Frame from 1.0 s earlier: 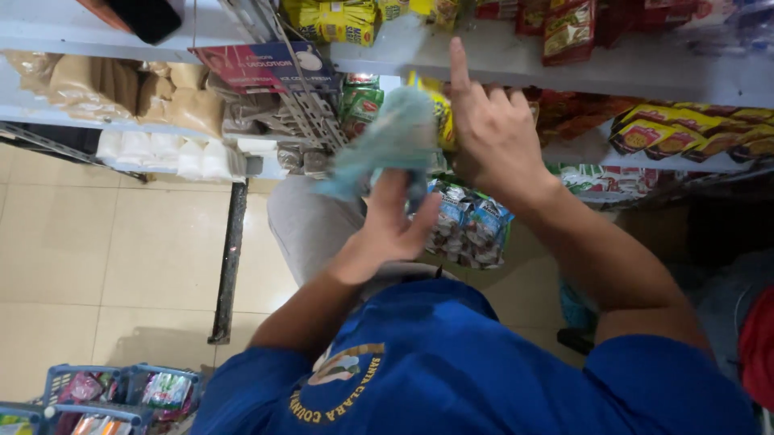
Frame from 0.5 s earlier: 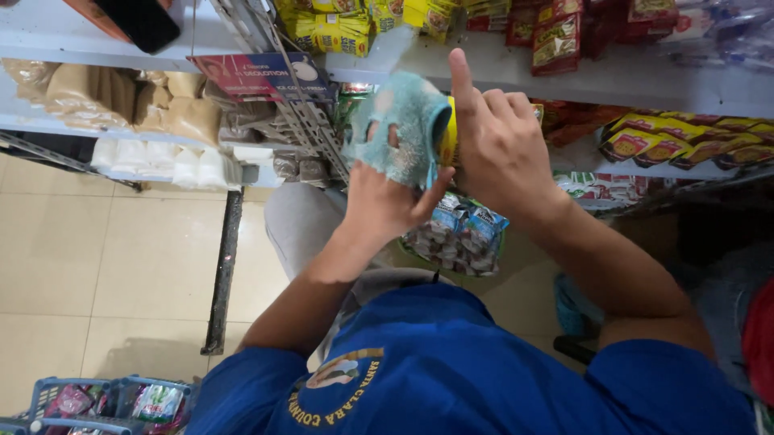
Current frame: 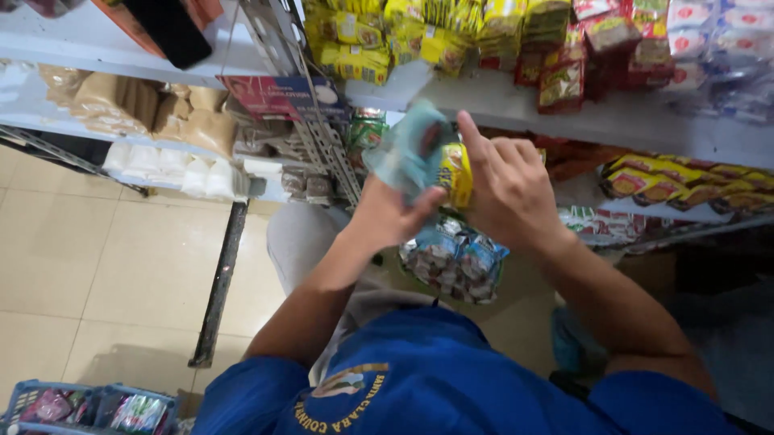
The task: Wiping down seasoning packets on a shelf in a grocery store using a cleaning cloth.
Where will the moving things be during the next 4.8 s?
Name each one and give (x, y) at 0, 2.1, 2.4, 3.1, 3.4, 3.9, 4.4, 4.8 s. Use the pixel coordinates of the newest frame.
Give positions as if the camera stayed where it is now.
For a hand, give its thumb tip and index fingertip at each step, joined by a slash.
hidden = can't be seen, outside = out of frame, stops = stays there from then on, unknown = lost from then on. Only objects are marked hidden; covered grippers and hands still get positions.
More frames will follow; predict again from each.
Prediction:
teal cleaning cloth: (409, 150) (397, 200) (431, 213) (427, 216) (426, 206) (425, 210) (432, 195) (459, 202)
bundle of yellow seasoning packets: (547, 21) (547, 21) (547, 21) (547, 21) outside (535, 22) (558, 134) (578, 161)
left hand: (446, 187)/(427, 135) (386, 176)/(401, 170) (416, 196)/(425, 191) (415, 195)/(432, 204) (415, 194)/(429, 201) (424, 190)/(420, 196) (500, 240)/(483, 247) (529, 243)/(512, 191)
right hand: (459, 179)/(464, 112) (420, 182)/(428, 139) (450, 180)/(453, 168) (624, 17)/(651, 11) (603, 24)/(631, 31) (590, 111)/(585, 106) (531, 155)/(554, 129) (518, 169)/(538, 146)

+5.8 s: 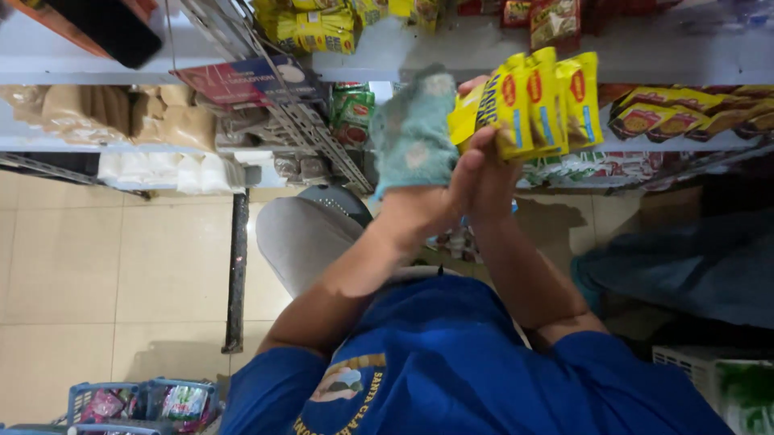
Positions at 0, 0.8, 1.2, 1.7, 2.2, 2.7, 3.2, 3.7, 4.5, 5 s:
teal cleaning cloth: (414, 133) (413, 162) (408, 165) (412, 169) (292, 161) (270, 153) (233, 158) (219, 192) (261, 193) (267, 178)
bundle of yellow seasoning packets: (527, 109) (546, 139) (519, 145) (503, 148) (377, 194) (290, 144) (237, 139) (369, 180) (331, 175) (346, 179)
left hand: (481, 164)/(484, 126) (418, 172)/(434, 149) (409, 214)/(416, 140) (400, 204)/(430, 203) (255, 206)/(315, 174) (256, 212)/(280, 186) (201, 216)/(252, 178) (226, 202)/(254, 162) (229, 174)/(274, 148) (243, 164)/(288, 143)
right hand: (488, 139)/(500, 110) (540, 162)/(548, 90) (486, 180)/(499, 99) (443, 201)/(467, 105) (323, 208)/(338, 128) (203, 161)/(235, 99) (294, 156)/(319, 105) (339, 209)/(309, 149) (390, 186)/(374, 161) (396, 199)/(396, 180)

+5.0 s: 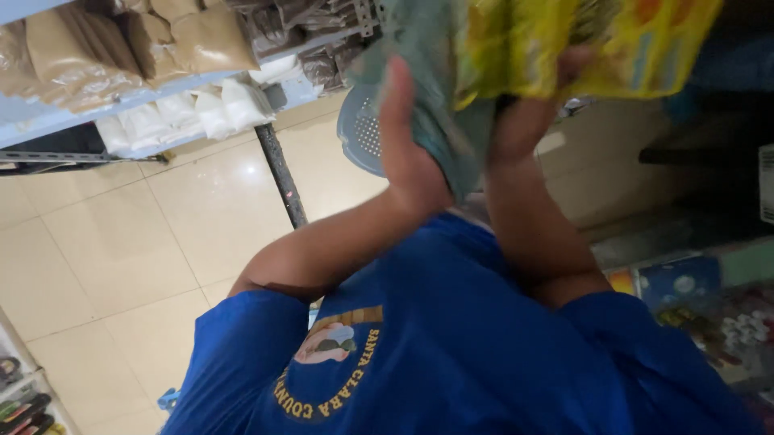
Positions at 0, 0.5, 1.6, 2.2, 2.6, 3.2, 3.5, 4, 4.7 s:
teal cleaning cloth: (433, 91) (412, 69) (422, 80) (443, 80) (421, 51) (415, 76) (430, 90) (402, 87) (404, 81)
bundle of yellow seasoning packets: (580, 46) (539, 50) outside outside (584, 16) (573, 44) (538, 30) (518, 28) (555, 8)
left hand: (398, 78)/(455, 26) (360, 27)/outside (517, 118)/(489, 53) (562, 138)/(527, 30) (457, 75)/(480, 44) (349, 61)/(403, 6) (371, 45)/(450, 3) (346, 58)/(406, 1) (480, 118)/(478, 54)
right hand: (549, 81)/(555, 52) (521, 76)/(508, 54) (521, 62)/(527, 6) (574, 37)/outside (625, 45)/outside (565, 59)/(538, 41) (536, 53)/(505, 42) (535, 56)/(501, 38) (567, 56)/(532, 26)

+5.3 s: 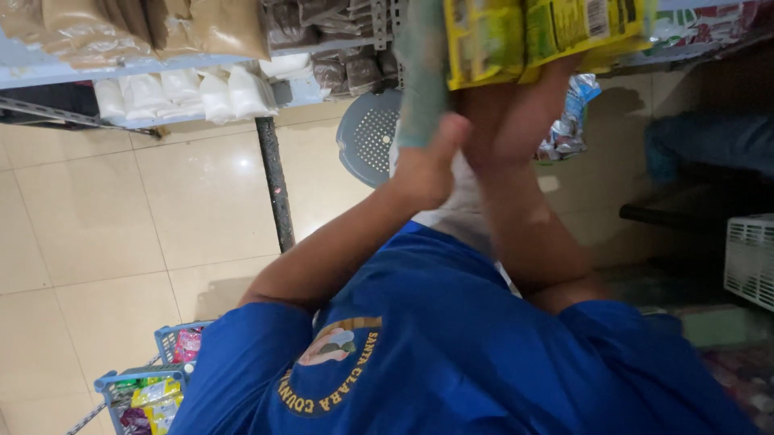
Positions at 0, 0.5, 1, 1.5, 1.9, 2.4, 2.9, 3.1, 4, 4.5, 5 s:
teal cleaning cloth: (421, 75) (425, 60) (364, 54) (411, 64) (368, 47) (475, 208) (441, 175) (404, 84) (393, 2) (336, 11) (381, 89)
bundle of yellow seasoning packets: (544, 39) (538, 33) (574, 39) (480, 128) (515, 76) (526, 61) (513, 48) (516, 90) (440, 128) (411, 167) (464, 189)
left hand: (452, 121)/(458, 108) (394, 61)/(446, 23) (330, 90)/(350, 39) (427, 151)/(419, 142) (399, 92)/(396, 58) (437, 110)/(462, 120) (441, 79)/(454, 116) (393, 86)/(419, 66) (455, 87)/(444, 60) (358, 40)/outside (425, 187)/(424, 140)
right hand: (567, 60)/(543, 24) (560, 42)/(530, 9) (591, 27)/outside (484, 104)/(462, 73) (488, 125)/(471, 66) (530, 75)/(486, 13) (496, 59)/(477, 28) (522, 94)/(476, 50) (456, 140)/(426, 116) (424, 167)/(389, 159) (464, 187)/(440, 171)

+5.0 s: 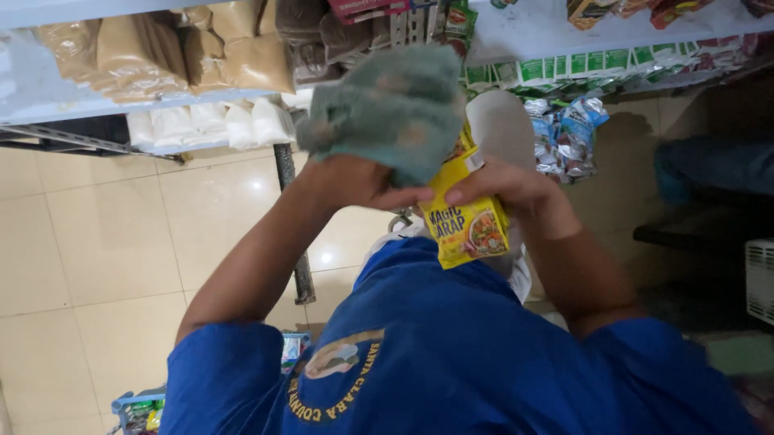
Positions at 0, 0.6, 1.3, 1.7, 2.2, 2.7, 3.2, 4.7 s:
teal cleaning cloth: (387, 111) (376, 100) (380, 181) (378, 179) (372, 170) (393, 172) (372, 141) (385, 146)
bundle of yellow seasoning packets: (466, 203) (451, 158) (435, 211) (434, 211) (431, 210) (435, 203) (438, 193) (437, 180)
left hand: (428, 202)/(427, 158) (431, 145)/(419, 126) (411, 218)/(383, 223) (401, 212)/(396, 211) (403, 194)/(397, 194) (423, 221)/(402, 206) (375, 199)/(397, 174) (403, 230)/(411, 160)
right hand: (466, 202)/(443, 186) (438, 189)/(429, 174) (417, 232)/(411, 220) (432, 251)/(414, 222) (436, 248)/(422, 235) (421, 230)/(418, 224) (443, 228)/(441, 210) (439, 220)/(487, 203)

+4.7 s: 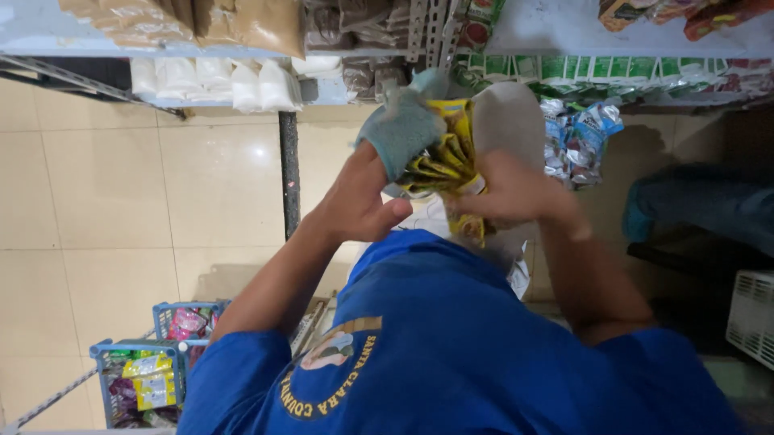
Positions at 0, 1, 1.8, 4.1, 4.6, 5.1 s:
teal cleaning cloth: (403, 124) (405, 135) (422, 129) (341, 135) (367, 183) (387, 177)
bundle of yellow seasoning packets: (450, 169) (447, 186) (450, 200) hidden hidden hidden
left hand: (411, 216)/(427, 143) (360, 131)/(421, 112) (339, 101)/(394, 103) (273, 156)/(284, 152) (331, 167)/(353, 162) (355, 158)/(378, 156)
right hand: (447, 211)/(499, 199) (459, 234)/(434, 193) (466, 209)/(441, 193) unknown

